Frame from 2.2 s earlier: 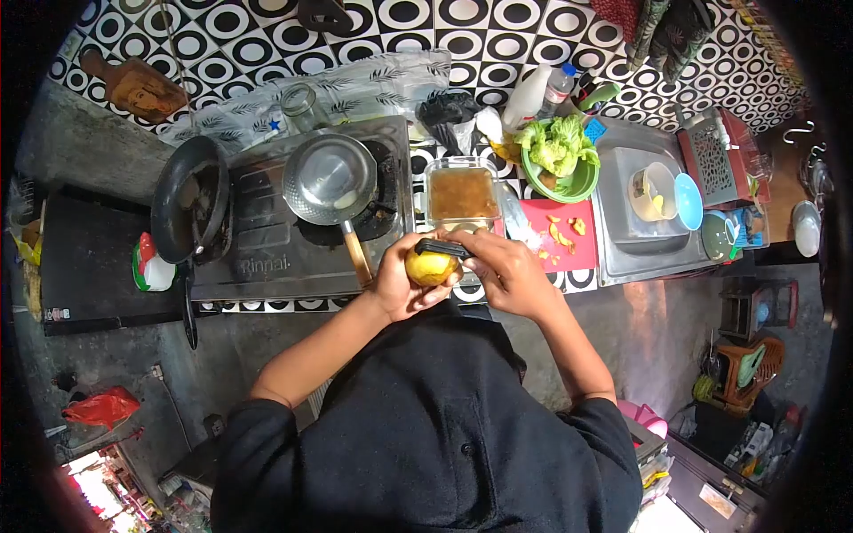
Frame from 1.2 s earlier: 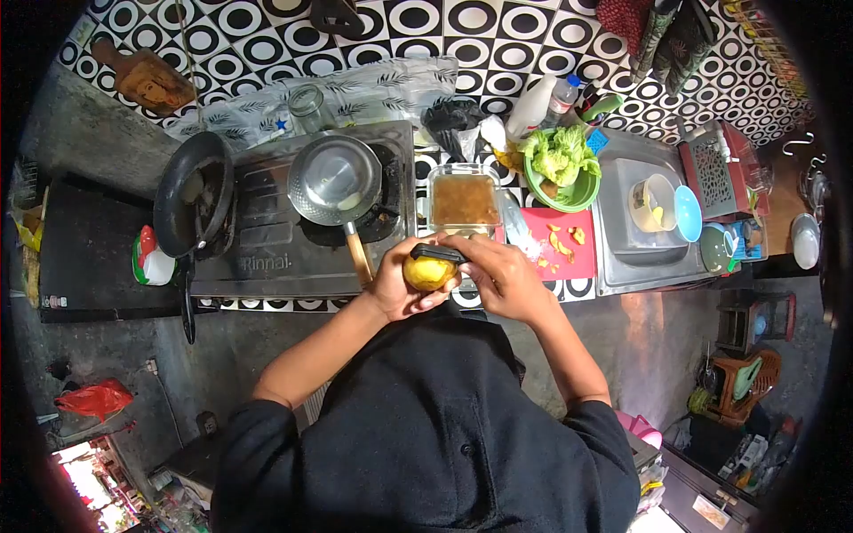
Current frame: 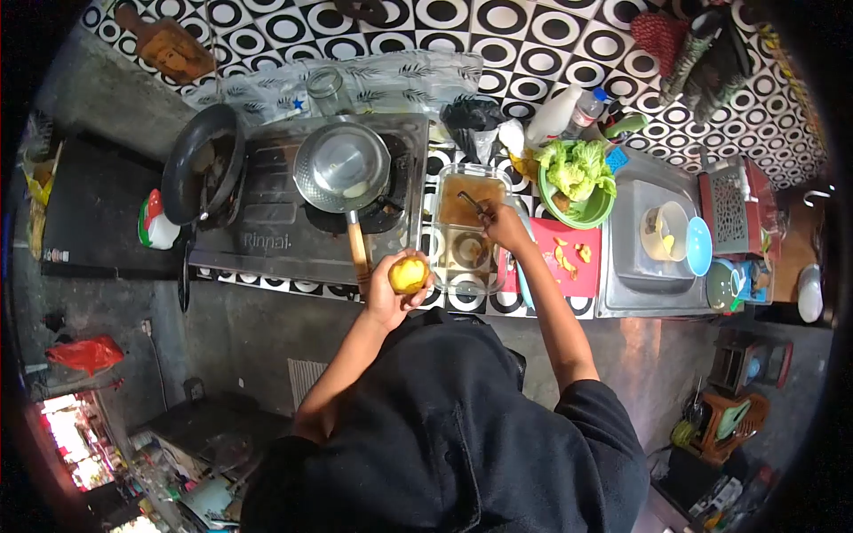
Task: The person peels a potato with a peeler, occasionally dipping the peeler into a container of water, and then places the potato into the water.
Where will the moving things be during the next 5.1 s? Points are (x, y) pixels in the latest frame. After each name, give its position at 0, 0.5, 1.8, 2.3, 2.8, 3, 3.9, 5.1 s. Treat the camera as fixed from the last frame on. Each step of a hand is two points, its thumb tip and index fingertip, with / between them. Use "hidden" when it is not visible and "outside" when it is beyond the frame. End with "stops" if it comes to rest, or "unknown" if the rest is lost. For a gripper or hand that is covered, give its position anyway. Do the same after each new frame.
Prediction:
partly peeled yellow potato: (408, 274) (412, 300) (458, 276) (488, 269) (483, 275) (483, 278) (481, 278) (420, 262)
black vegetable peeler: (475, 204) (471, 205) (491, 261) (513, 258) (510, 265) (510, 266) (508, 266) (430, 244)
left hand: (399, 250)/(423, 261) (400, 280)/(424, 286) (445, 248)/(469, 252) (483, 237)/(504, 248) (478, 244)/(498, 252) (476, 247)/(501, 257) (470, 248)/(503, 275) (410, 230)/(437, 245)
right hand: (484, 218)/(482, 207) (485, 217)/(478, 206) (508, 274)/(501, 254) (531, 273)/(527, 254) (529, 276)/(523, 257) (530, 278)/(524, 259) (529, 278)/(522, 259) (453, 253)/(449, 237)

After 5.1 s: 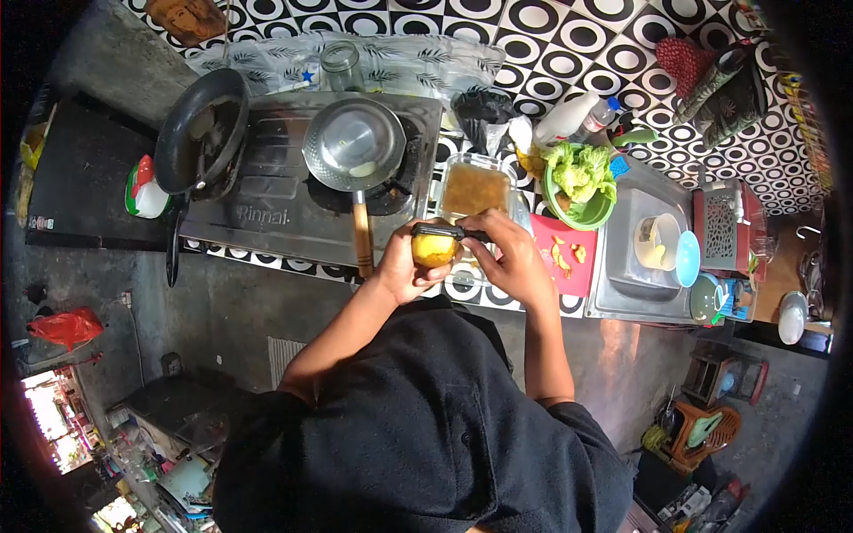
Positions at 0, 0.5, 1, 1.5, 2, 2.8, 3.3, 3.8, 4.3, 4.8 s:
partly peeled yellow potato: (433, 249) (396, 236) (400, 239) (423, 252) (466, 262) (482, 263) (429, 255) (406, 243) (434, 248) (464, 259)
black vegetable peeler: (449, 232) (411, 217) (415, 221) (447, 237) (492, 248) (500, 247) (442, 237) (421, 225) (454, 232) (486, 243)
left hand: (426, 216)/(451, 234) (390, 202)/(416, 223) (393, 207)/(421, 224) (410, 217)/(438, 229) (458, 228)/(478, 239) (468, 231)/(489, 241) (416, 223)/(436, 234) (395, 209)/(417, 221) (425, 213)/(445, 225) (463, 224)/(481, 243)
right hand: (471, 244)/(469, 227) (431, 231)/(431, 214) (434, 234)/(436, 218) (467, 249)/(471, 234) (509, 260)/(515, 247) (517, 256)/(522, 242) (461, 247)/(463, 233) (438, 235)/(441, 221) (471, 242)/(478, 230) (501, 251)/(507, 239)

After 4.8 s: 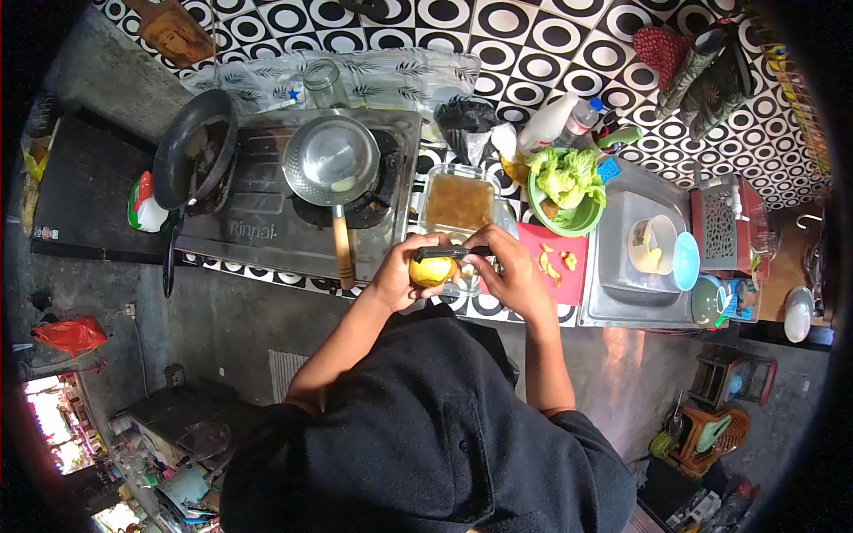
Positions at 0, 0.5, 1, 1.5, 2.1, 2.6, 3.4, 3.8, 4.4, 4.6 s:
partly peeled yellow potato: (432, 269) (459, 282) (441, 249) (443, 240) (473, 260) (473, 267) (400, 261) (390, 261) (421, 266) (433, 271)
black vegetable peeler: (452, 252) (473, 262) (462, 241) (461, 229) (492, 249) (494, 253) (415, 248) (404, 249) (436, 254) (453, 258)
left hand: (430, 234)/(449, 253) (462, 248)/(482, 279) (421, 226)/(457, 229) (419, 229)/(438, 212) (451, 235)/(475, 236) (450, 234)/(479, 243) (384, 228)/(415, 253) (389, 229)/(408, 266) (421, 238)/(440, 275) (434, 242)/(450, 280)
right hand: (467, 260)/(473, 248) (493, 267)/(496, 255) (477, 253)/(484, 242) (474, 241)/(482, 228) (505, 257)/(511, 246) (507, 261)/(513, 250) (431, 255)/(433, 241) (421, 256)/(422, 241) (452, 263)/(457, 249) (468, 266)/(475, 255)

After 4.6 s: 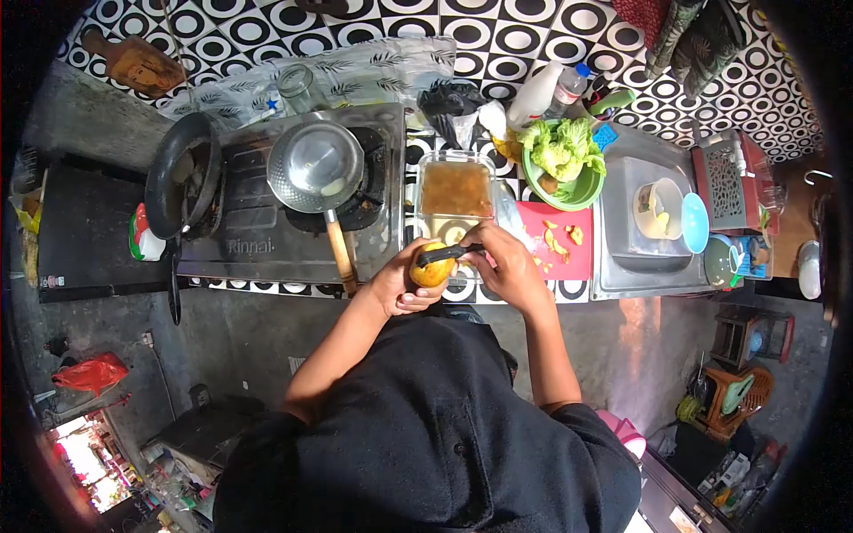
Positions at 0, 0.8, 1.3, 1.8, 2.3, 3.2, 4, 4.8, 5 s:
partly peeled yellow potato: (431, 266) (474, 276) (450, 272) (402, 262) (383, 256) (445, 264) (446, 270) (422, 261) (425, 262)
black vegetable peeler: (449, 252) (488, 258) (464, 257) (415, 245) (396, 240) (463, 245) (460, 252) (465, 222) (468, 197)
left hand: (429, 236)/(450, 274) (468, 247)/(493, 281) (445, 245)/(468, 281) (397, 232)/(420, 269) (380, 227)/(400, 265) (442, 242)/(462, 269) (439, 237)/(463, 278) (432, 237)/(434, 280) (430, 232)/(442, 269)
right hand: (467, 258)/(472, 245) (504, 264)/(510, 250) (481, 262)/(485, 249) (433, 253)/(436, 239) (414, 247)/(414, 233) (481, 253)/(484, 241) (480, 256)/(485, 245) (481, 233)/(486, 221) (482, 210)/(486, 202)

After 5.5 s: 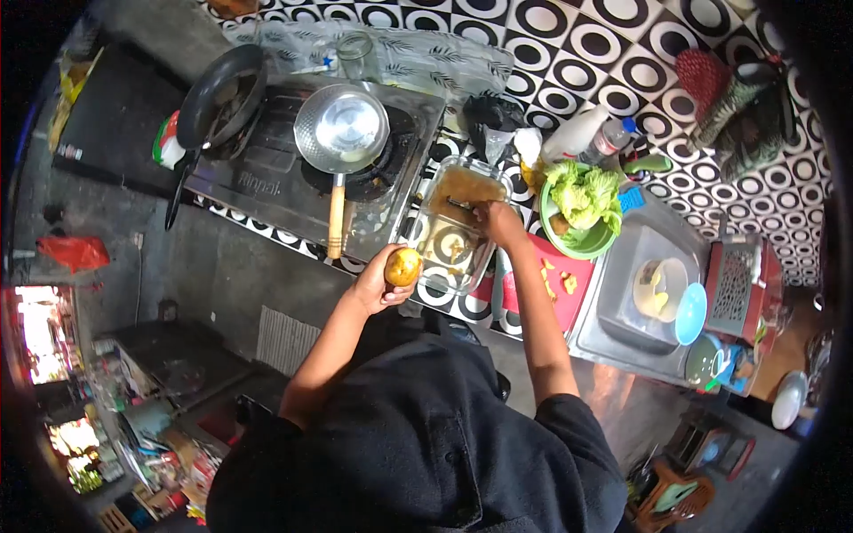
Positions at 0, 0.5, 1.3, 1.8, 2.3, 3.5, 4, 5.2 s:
partly peeled yellow potato: (403, 266) (386, 261) (375, 251) (382, 234) (414, 252) (441, 266) (342, 265) (305, 304)
black vegetable peeler: (465, 205) (465, 206) (469, 204) (470, 204) (480, 204) (501, 247) (427, 258) (328, 309)
left hand: (402, 243)/(419, 273) (385, 239)/(398, 268) (376, 227)/(387, 261) (374, 211)/(393, 241) (398, 232)/(423, 255) (416, 250)/(448, 253) (315, 271)/(331, 239) (307, 328)/(312, 279)
right hand: (479, 214)/(480, 211) (476, 213)/(474, 205) (469, 217)/(473, 206) (467, 213)/(470, 204) (481, 216)/(480, 215) (506, 269)/(506, 250) (419, 285)/(429, 262) (349, 343)/(338, 312)

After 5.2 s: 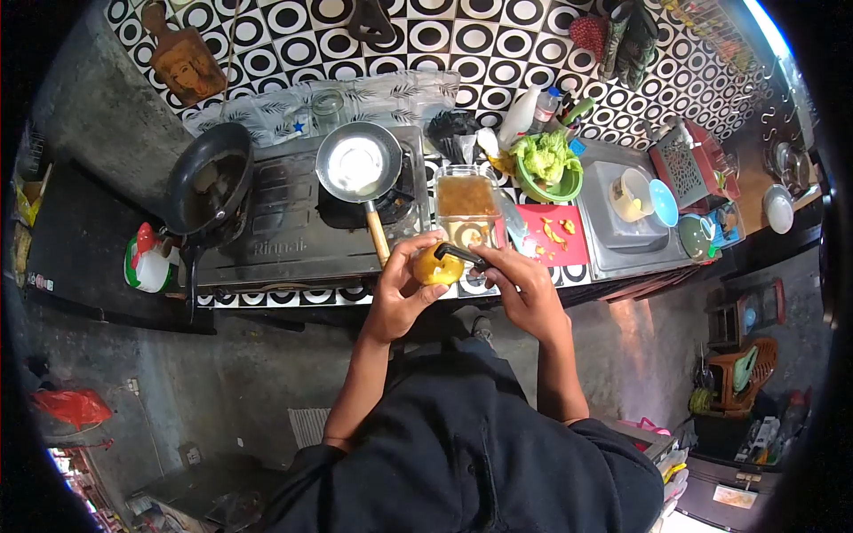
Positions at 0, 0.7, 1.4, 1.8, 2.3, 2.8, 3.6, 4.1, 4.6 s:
partly peeled yellow potato: (437, 265) (496, 261) (548, 235) (562, 223) (575, 215) (562, 221) (517, 204) (484, 200) (474, 190)
black vegetable peeler: (462, 255) (510, 252) (557, 225) (571, 215) (587, 210) (573, 222) (529, 202) (503, 208) (493, 195)
left hand: (447, 286)/(435, 240) (487, 259)/(487, 236) (544, 231)/(532, 216) (557, 215)/(550, 203) (576, 219)/(559, 198) (554, 219)/(553, 202) (530, 214)/(498, 185) (503, 218)/(476, 183) (494, 209)/(465, 172)
right hand: (490, 276)/(478, 245) (538, 266)/(526, 241) (579, 242)/(571, 214) (594, 235)/(585, 207) (598, 227)/(594, 206) (587, 236)/(578, 223) (541, 219)/(533, 203) (516, 225)/(511, 204) (503, 215)/(500, 193)

